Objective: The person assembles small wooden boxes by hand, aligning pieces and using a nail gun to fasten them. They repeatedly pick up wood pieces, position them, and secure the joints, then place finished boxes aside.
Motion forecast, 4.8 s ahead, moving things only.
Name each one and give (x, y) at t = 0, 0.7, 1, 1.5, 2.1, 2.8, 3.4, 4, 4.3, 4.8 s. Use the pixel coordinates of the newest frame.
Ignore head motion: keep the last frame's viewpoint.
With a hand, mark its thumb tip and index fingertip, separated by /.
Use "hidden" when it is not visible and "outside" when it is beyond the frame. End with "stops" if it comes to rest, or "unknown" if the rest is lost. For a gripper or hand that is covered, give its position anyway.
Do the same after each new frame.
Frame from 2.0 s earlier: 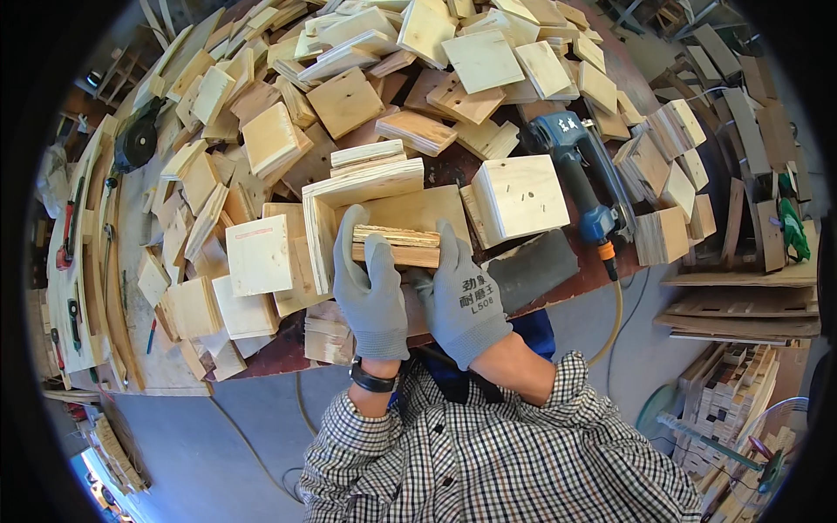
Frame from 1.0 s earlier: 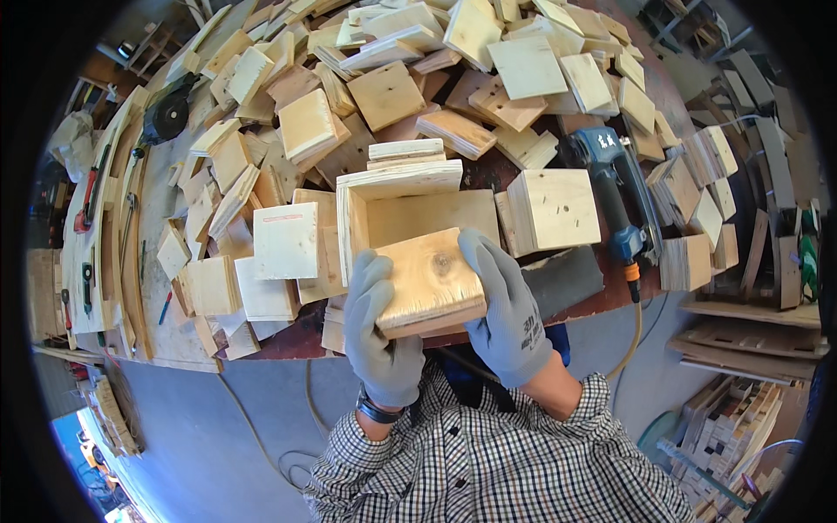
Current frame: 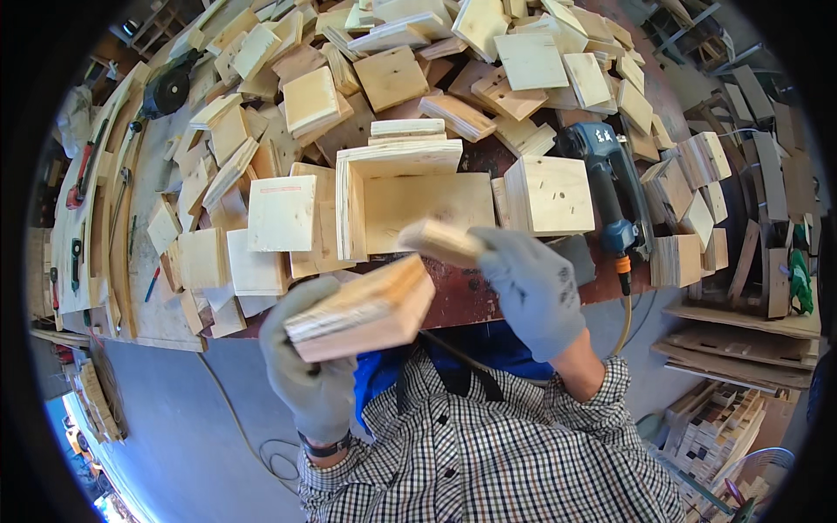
stack of plywood squares: (362, 310) (425, 233) (420, 217) (433, 220) (436, 222) (438, 223) (438, 221) (452, 217) stops
pinkish plywood square: (445, 242) (423, 206) (423, 194) (438, 198) (441, 201) (442, 203) hidden hidden hidden hidden
left hand: (348, 325)/(313, 288) (413, 272)/(370, 210) (425, 222)/(389, 185) (418, 221)/(392, 187) (418, 205)/(396, 190) (414, 197)/(402, 179) (415, 200)/(399, 176) (442, 198)/(415, 179) (448, 201)/(417, 178) (455, 201)/(421, 182)
right hand: (480, 262)/(481, 236) (457, 215)/(456, 194) (446, 223)/(465, 177) (431, 271)/(488, 211) (438, 265)/(490, 211) (449, 263)/(489, 204) (456, 265)/(487, 204) (388, 87)/(369, 54) (316, 43)/(316, 35) (347, 100)/(335, 76)

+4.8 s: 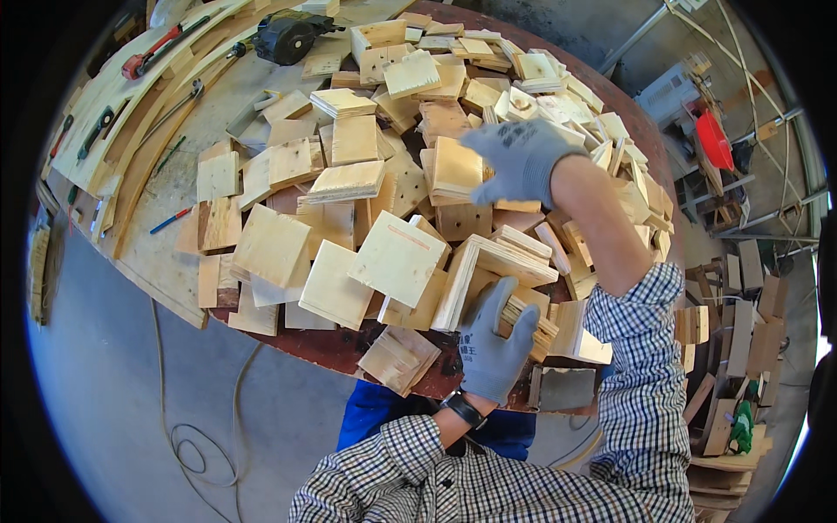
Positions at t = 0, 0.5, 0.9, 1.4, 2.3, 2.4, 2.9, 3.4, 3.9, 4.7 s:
stack of plywood squares: (528, 324) (525, 328) (522, 326) (526, 326) (512, 325) (512, 326) (505, 322) (509, 318) (515, 317) (509, 313)
brown plywood square with holes: (463, 218) (463, 218) (463, 218) (467, 217) (572, 281) (551, 289) (529, 297) (519, 294) (521, 291) hidden
thick pale plywood square: (458, 167) (446, 129) (405, 128) stops
left hand: (534, 314)/(507, 284) (528, 312)/(507, 284) (527, 310)/(501, 283) (527, 309)/(503, 280) (514, 307)/(496, 277) (513, 307)/(492, 277) (504, 300)/(485, 269) (512, 297)/(494, 266) (518, 299)/(499, 270) (472, 375)/(468, 324)
right hand: (484, 184)/(479, 153) (456, 126)/(456, 97) (462, 201)/(449, 169) (480, 212)/(467, 194) (578, 306)/(585, 266) (554, 311)/(556, 270) (540, 295)/(516, 278) (531, 296)/(512, 286) (514, 364)/(535, 288) (494, 348)/(543, 298)

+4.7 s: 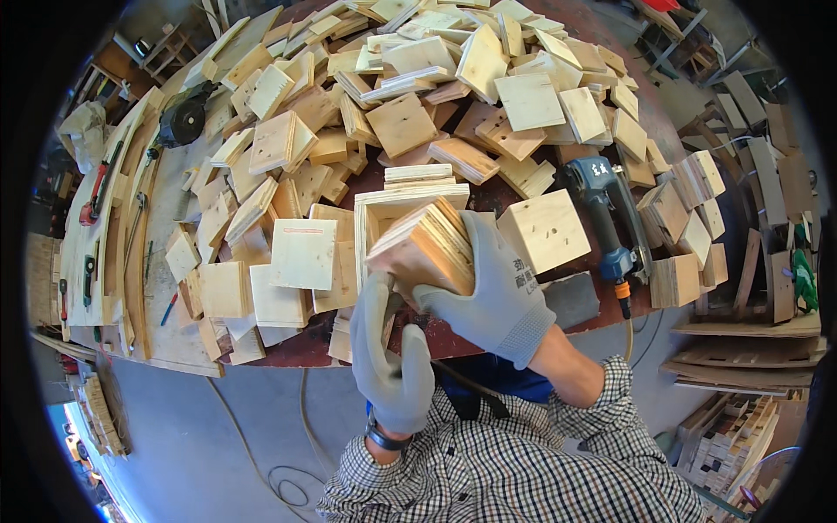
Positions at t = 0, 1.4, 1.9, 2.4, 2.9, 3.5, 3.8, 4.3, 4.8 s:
stack of plywood squares: (422, 252) (408, 237) (405, 236) (404, 236) (406, 233) (391, 211) (379, 197) (386, 196) (399, 207)
left hand: (415, 330)/(374, 284) (391, 290)/(366, 236) (384, 283)/(374, 230) (386, 295)/(371, 234) (401, 278)/(393, 232) (395, 253)/(373, 213) (384, 237)/(360, 195) (380, 233)/(371, 193) (398, 252)/(385, 205)
right hand: (423, 294)/(462, 219) (447, 253)/(461, 222) (424, 280)/(448, 222) (407, 282)/(440, 230) (414, 263)/(442, 227) (397, 233)/(413, 214) (384, 220)/(400, 199) (394, 212)/(405, 199) (416, 220)/(417, 216)

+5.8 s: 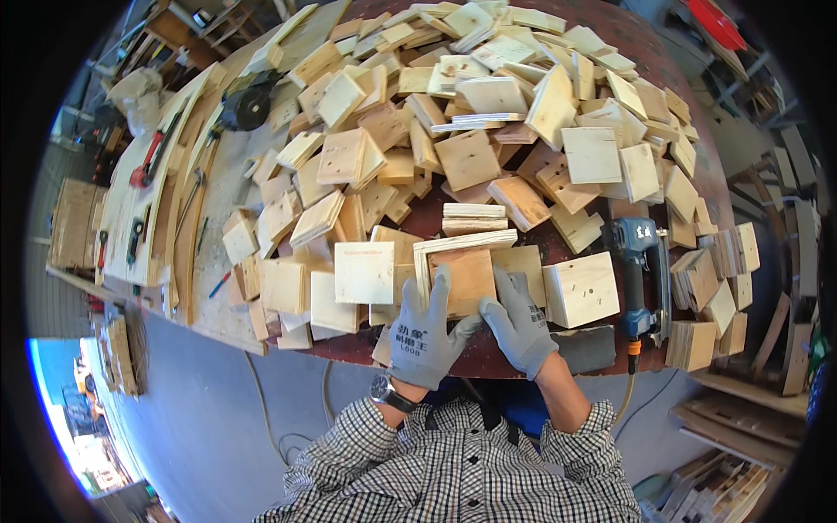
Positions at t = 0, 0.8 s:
stack of plywood squares: (462, 280) (462, 262)
left hand: (479, 318)/(440, 269) (473, 296)/(429, 252)
right hand: (484, 304)/(492, 267) (486, 276)/(485, 248)

